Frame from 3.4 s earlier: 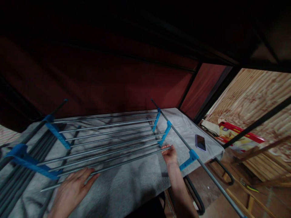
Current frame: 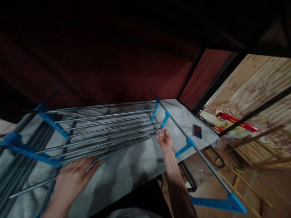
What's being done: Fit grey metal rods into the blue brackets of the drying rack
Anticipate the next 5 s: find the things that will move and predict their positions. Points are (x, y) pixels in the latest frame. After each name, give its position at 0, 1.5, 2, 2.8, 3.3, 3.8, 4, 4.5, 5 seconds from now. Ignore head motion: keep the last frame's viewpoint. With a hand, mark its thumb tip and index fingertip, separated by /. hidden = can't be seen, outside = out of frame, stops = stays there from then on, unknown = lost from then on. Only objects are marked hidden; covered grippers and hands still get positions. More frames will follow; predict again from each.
grey metal rod: (108, 156) (118, 157) (130, 152) (114, 150) (117, 150) (66, 153) (65, 139) (151, 137) (110, 152)
left hand: (97, 166)/(96, 162) (109, 165)/(111, 159) (90, 167)/(94, 163) (72, 170)/(77, 164) unknown
right hand: (165, 130)/(165, 130) (152, 141)/(153, 141) (157, 142)/(158, 143) (150, 136)/(152, 135) (152, 133)/(153, 132) (142, 143)/(144, 143) (131, 148)/(132, 149) (122, 155)/(120, 154) (145, 140)/(146, 136)

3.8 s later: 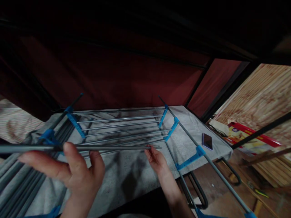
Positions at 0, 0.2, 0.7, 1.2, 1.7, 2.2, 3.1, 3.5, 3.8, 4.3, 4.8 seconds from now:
grey metal rod: (89, 148) (90, 135) (162, 140) (123, 152) (127, 151) (129, 148) (128, 149) (127, 150) (128, 149) (130, 149) (127, 145)
left hand: (105, 154)/(84, 138) (112, 149)/(88, 133) (121, 153)/(128, 142) (113, 159)/(119, 149) (121, 158)/(119, 152) (122, 155)/(122, 151) (122, 155)/(121, 151) (121, 156)/(119, 152) (122, 156)/(122, 151) (125, 157)/(124, 152) (127, 149)/(124, 146)
right hand: (151, 147)/(153, 146) (140, 151)/(142, 151) (133, 156)/(131, 155) (156, 144)/(156, 140) (161, 136)/(162, 137) (162, 131)/(163, 129) (163, 131)/(165, 129) (164, 129)/(164, 129) (163, 129)/(164, 128) (164, 129)/(166, 129) (165, 127)/(167, 127)

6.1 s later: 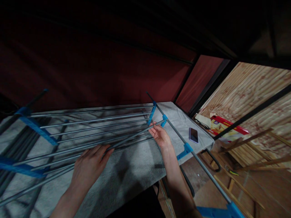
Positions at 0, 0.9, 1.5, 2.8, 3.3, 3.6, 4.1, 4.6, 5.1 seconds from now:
grey metal rod: (110, 148) (110, 147) (108, 152) (108, 150) (109, 142) (110, 141) (110, 141) (111, 140) (113, 139)
left hand: (111, 152)/(110, 148) (109, 151)/(108, 147) (110, 154)/(111, 150) (97, 154)/(97, 156) (90, 150)/(91, 147) (88, 149)/(91, 146) (87, 148)/(90, 145) (87, 147)/(90, 144) (86, 146)/(89, 143)
right hand: (153, 127)/(156, 125) (153, 127)/(156, 125) (152, 133)/(153, 133) unknown

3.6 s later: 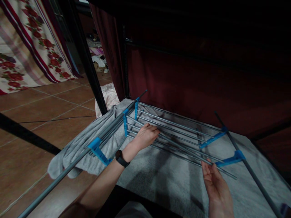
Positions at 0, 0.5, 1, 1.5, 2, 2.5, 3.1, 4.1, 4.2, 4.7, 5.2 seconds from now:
grey metal rod: (169, 139) (170, 139) (171, 138) (173, 139) (167, 131) (174, 134) (178, 133) (177, 133) (177, 133) (178, 133) (178, 135)
left hand: (158, 135)/(159, 135) (157, 135)/(158, 134) (157, 134)/(159, 133) (158, 133)/(159, 132) (161, 132)/(162, 131) (174, 136)/(177, 134) (233, 157)/(232, 152) (231, 155)/(230, 155) stops
right hand: (212, 165)/(211, 164) (213, 163)/(213, 163) (213, 162)/(215, 162) (215, 157)/(216, 158) (217, 152)/(220, 155) (216, 150)/(219, 152) (214, 151)/(219, 151) (239, 162)/(240, 154) (237, 162)/(238, 153) unknown

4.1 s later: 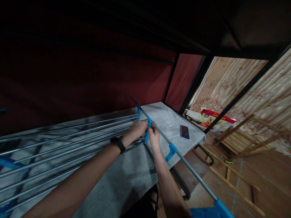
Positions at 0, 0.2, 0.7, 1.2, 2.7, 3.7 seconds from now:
grey metal rod: (95, 142) (95, 142) (97, 142) (98, 144) (86, 147) (87, 149)
left hand: (146, 126)/(147, 126) (146, 126)/(147, 126) (146, 126)/(147, 128) (146, 126)/(147, 128) (113, 123)/(116, 120) unknown

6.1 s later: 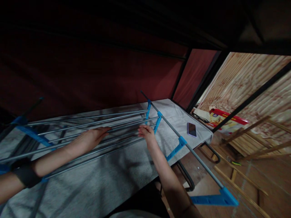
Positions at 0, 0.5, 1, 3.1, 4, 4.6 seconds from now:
right hand: (142, 127)/(142, 128) (158, 122)/(159, 116) (158, 122)/(158, 117) unknown

